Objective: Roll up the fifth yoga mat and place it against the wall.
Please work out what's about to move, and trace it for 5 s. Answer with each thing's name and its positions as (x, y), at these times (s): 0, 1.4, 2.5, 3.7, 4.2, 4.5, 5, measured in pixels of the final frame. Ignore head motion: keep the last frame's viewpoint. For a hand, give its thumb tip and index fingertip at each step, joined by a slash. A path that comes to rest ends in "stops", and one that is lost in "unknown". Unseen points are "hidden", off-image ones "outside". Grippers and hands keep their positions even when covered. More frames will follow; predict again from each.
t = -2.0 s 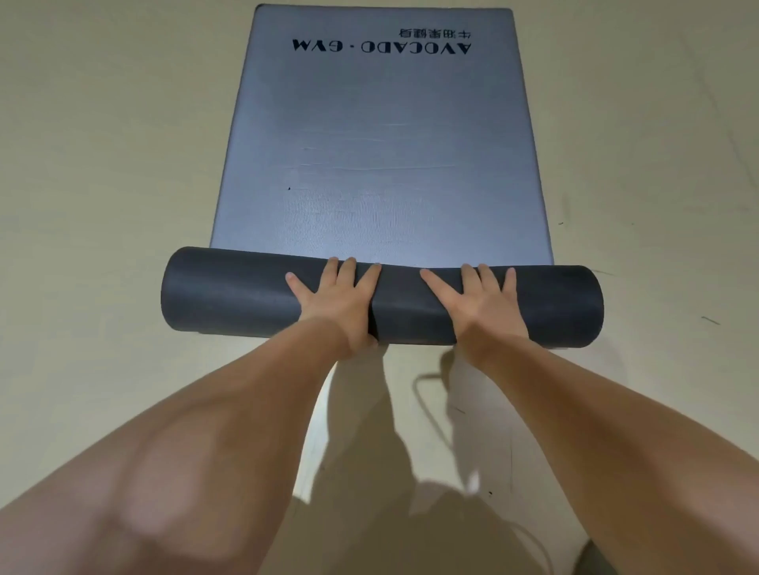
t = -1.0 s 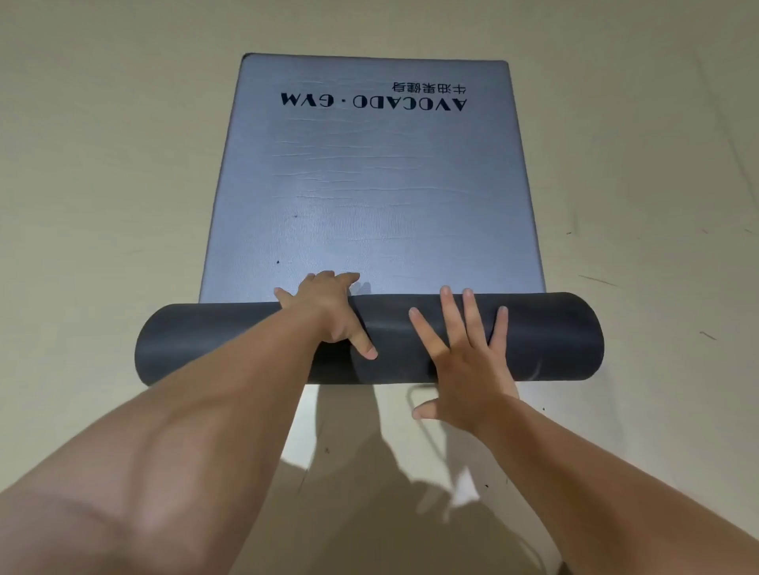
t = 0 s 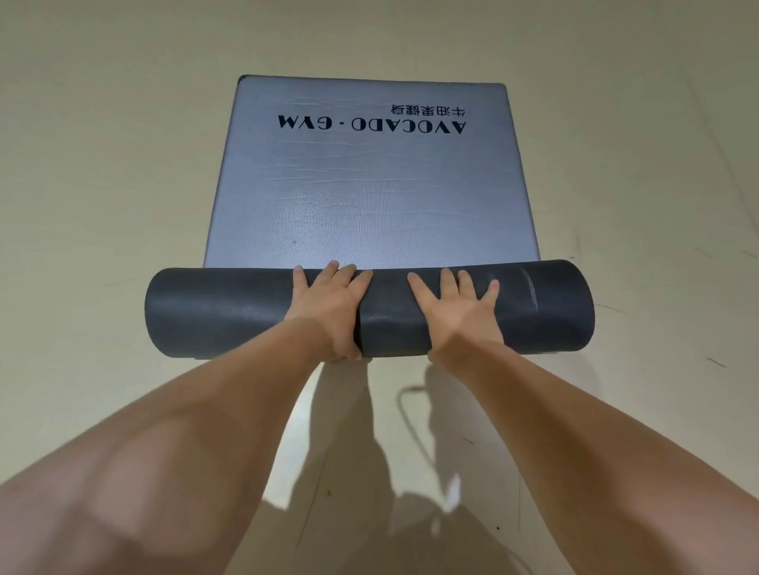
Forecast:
black and blue-gray yoga mat: (377, 290) (401, 346) (404, 292) (421, 368) (428, 356) (434, 326) (439, 291)
left hand: (366, 354)/(365, 265) (366, 400)/(386, 352) (385, 352)/(388, 275) (406, 385)/(414, 305) (435, 421)/(409, 342) (447, 342)/(421, 279) (443, 309)/(436, 261)
right hand: (439, 345)/(415, 267) (406, 380)/(437, 320) (431, 355)/(431, 254) (436, 355)/(463, 313) (457, 317)/(482, 274) (452, 353)/(476, 308) (451, 274)/(480, 247)

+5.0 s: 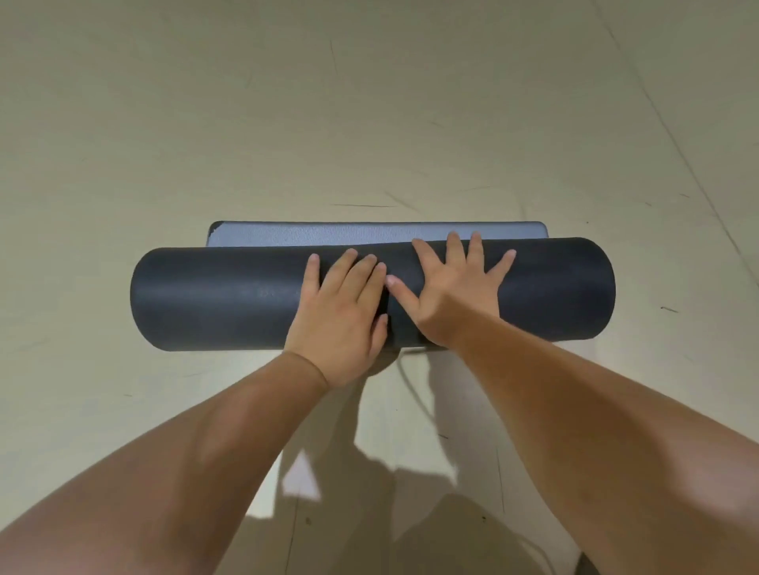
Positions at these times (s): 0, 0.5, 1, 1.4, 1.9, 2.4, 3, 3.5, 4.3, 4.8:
black and blue-gray yoga mat: (382, 294) (379, 272) (378, 333) (384, 371) (370, 341) (355, 414) (269, 101) hidden hidden hidden
left hand: (386, 314)/(372, 263) (363, 307)/(359, 228) (344, 372)/(363, 302) (333, 407)/(365, 337) (343, 346)/(303, 304) (349, 362)/(295, 364) (269, 102)/(214, 113) unknown
right hand: (390, 275)/(420, 238) (406, 331)/(395, 224) (402, 384)/(391, 297) (399, 443)/(396, 316) (406, 395)/(401, 281) (329, 432)/(372, 351) (287, 196)/(318, 10) unknown

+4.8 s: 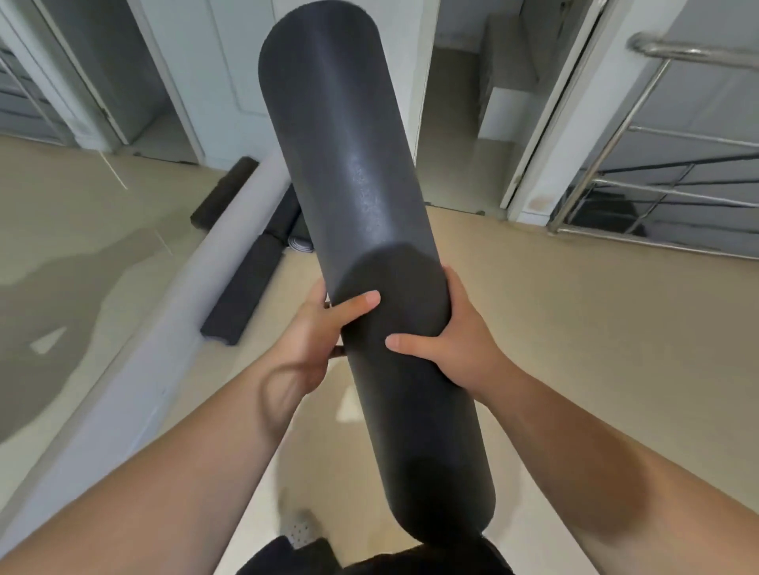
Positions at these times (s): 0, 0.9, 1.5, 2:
black and blue-gray yoga mat: (379, 275) (296, 210) (291, 290) (279, 288)
left hand: (376, 294)/(364, 263) (288, 206)/(284, 217) (286, 289)/(284, 296) (277, 290)/(271, 282)
right hand: (385, 339)/(424, 258) (288, 220)/(315, 204) (278, 293)/(306, 289) (269, 295)/(297, 295)

